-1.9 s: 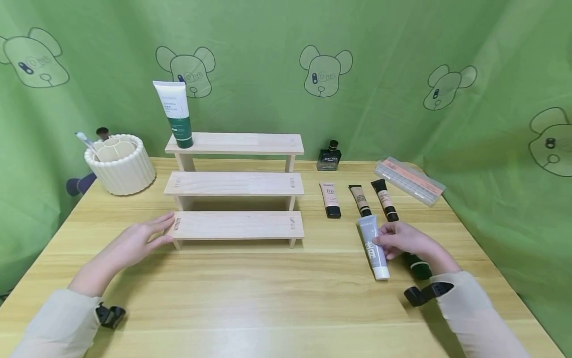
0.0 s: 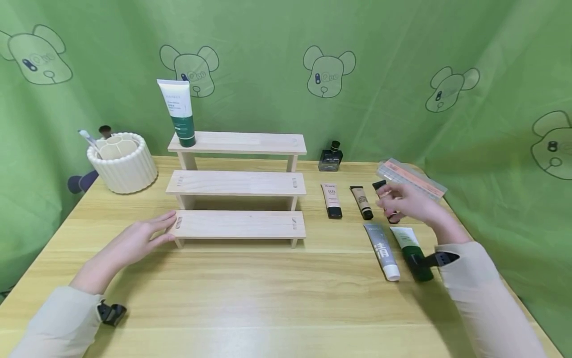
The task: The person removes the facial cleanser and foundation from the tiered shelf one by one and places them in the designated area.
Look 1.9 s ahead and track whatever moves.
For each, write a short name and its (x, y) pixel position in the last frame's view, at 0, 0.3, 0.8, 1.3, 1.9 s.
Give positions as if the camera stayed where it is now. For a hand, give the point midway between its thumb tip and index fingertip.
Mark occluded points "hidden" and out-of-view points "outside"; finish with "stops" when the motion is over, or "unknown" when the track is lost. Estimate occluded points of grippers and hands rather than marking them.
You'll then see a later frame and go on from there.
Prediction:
right hand: (388, 198) (360, 171) (299, 139) (242, 115) unknown

